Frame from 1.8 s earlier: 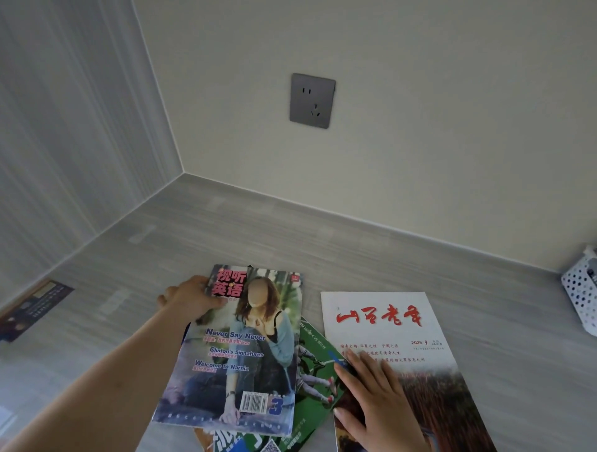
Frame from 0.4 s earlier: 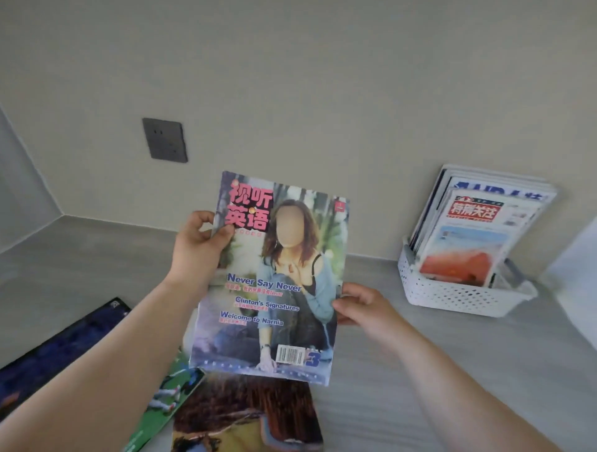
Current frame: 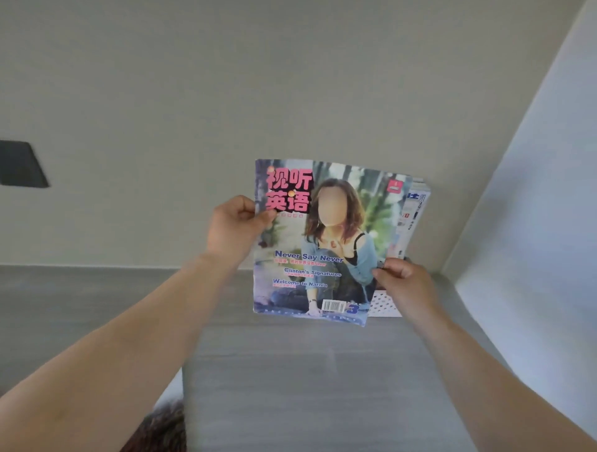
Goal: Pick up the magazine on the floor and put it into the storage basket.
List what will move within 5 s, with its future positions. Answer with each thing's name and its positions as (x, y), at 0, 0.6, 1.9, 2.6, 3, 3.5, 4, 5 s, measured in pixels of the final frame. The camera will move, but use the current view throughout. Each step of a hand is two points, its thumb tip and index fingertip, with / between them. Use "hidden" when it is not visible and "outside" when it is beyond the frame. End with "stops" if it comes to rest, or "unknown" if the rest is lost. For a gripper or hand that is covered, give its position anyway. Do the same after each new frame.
magazine with woman on cover and pink title: (322, 242) (374, 234) (361, 261) stops
NBA basketball magazine: outside outside outside outside outside outside outside (392, 226)
left hand: (273, 212)/(262, 219) (342, 223)/(332, 224) (284, 290)/(289, 291) outside outside outside outside (327, 223)/(330, 205)
right hand: (370, 269)/(373, 281) (411, 251)/(411, 258) (396, 280)/(392, 265) outside/(48, 422) outside outside (40, 425)/(100, 361) (424, 244)/(423, 234)

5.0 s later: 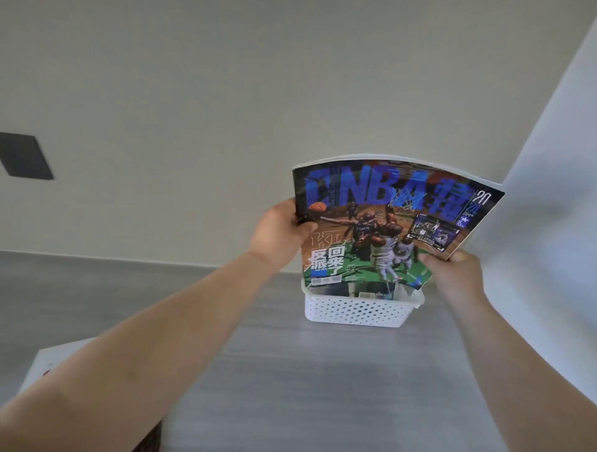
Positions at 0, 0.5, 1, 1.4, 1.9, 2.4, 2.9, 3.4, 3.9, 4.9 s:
NBA basketball magazine: (378, 233) (381, 223) (372, 251) (367, 250) stops
white magazine with red calligraphy title: (61, 359) (61, 359) (61, 359) (61, 359) (61, 359) (61, 359) (61, 359) (144, 414) (164, 394) (333, 257)
stack of assorted magazines: outside outside outside outside (382, 180) (373, 183) stops
left hand: (311, 226)/(316, 208) (327, 219)/(336, 204) (329, 241)/(331, 237) (337, 237)/(306, 211) (340, 243)/(321, 222) (321, 248)/(299, 231) (102, 398)/(103, 384) outside/(6, 421) (20, 419)/(42, 389) (268, 261)/(273, 240)
right hand: (416, 254)/(416, 242) (412, 244)/(410, 233) (404, 268)/(401, 265) (398, 248)/(404, 233) (396, 250)/(402, 234) (394, 250)/(412, 237) (244, 362)/(259, 320) outside outside/(135, 440) (365, 283)/(364, 270)

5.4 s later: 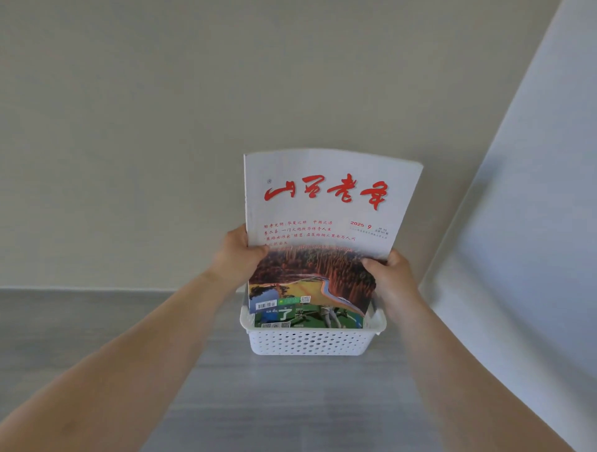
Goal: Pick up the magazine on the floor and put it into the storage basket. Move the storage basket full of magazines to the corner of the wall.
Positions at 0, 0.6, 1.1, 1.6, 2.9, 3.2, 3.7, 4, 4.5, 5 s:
white magazine with red calligraphy title: (322, 238) (320, 265) (321, 265) (322, 266) outside outside outside outside outside outside
white perforated storage basket: (311, 340) (311, 340) (312, 339) (311, 341) outside outside outside outside outside outside
stack of assorted magazines: (321, 189) (321, 189) (321, 191) (321, 191) (538, 294) hidden hidden hidden hidden hidden
left hand: (264, 245)/(265, 225) (269, 281)/(237, 265) (269, 288)/(265, 297) (266, 296)/(260, 290) (326, 439)/(308, 440) outside outside outside outside outside
right hand: (362, 257)/(361, 247) (363, 279)/(368, 277) (350, 281)/(348, 283) (348, 282)/(353, 285) outside unknown

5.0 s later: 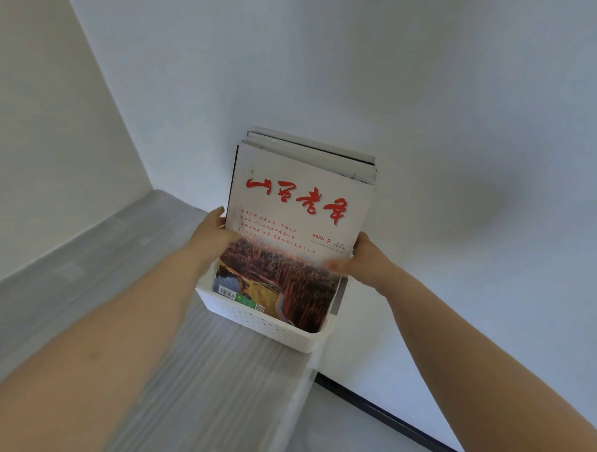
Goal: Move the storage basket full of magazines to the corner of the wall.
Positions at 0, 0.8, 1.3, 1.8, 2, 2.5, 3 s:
white magazine with red calligraphy title: (289, 240) (295, 222) stops
white perforated storage basket: (258, 322) (258, 322) (258, 322) (258, 322) (258, 322) (279, 302) (275, 299)
stack of assorted magazines: (311, 152) (304, 137) (309, 137) (313, 138) stops
left hand: (241, 235)/(231, 209) (253, 208)/(247, 188) (233, 149)/(266, 159) (237, 145)/(263, 167) (232, 161)/(253, 182) (247, 271)/(235, 270) (243, 266)/(235, 265)
right hand: (320, 264)/(339, 234) (324, 238)/(339, 206) (324, 231)/(340, 212) (327, 220)/(346, 213) (342, 230)/(363, 221) (333, 288)/(331, 285) (328, 293)/(325, 291)

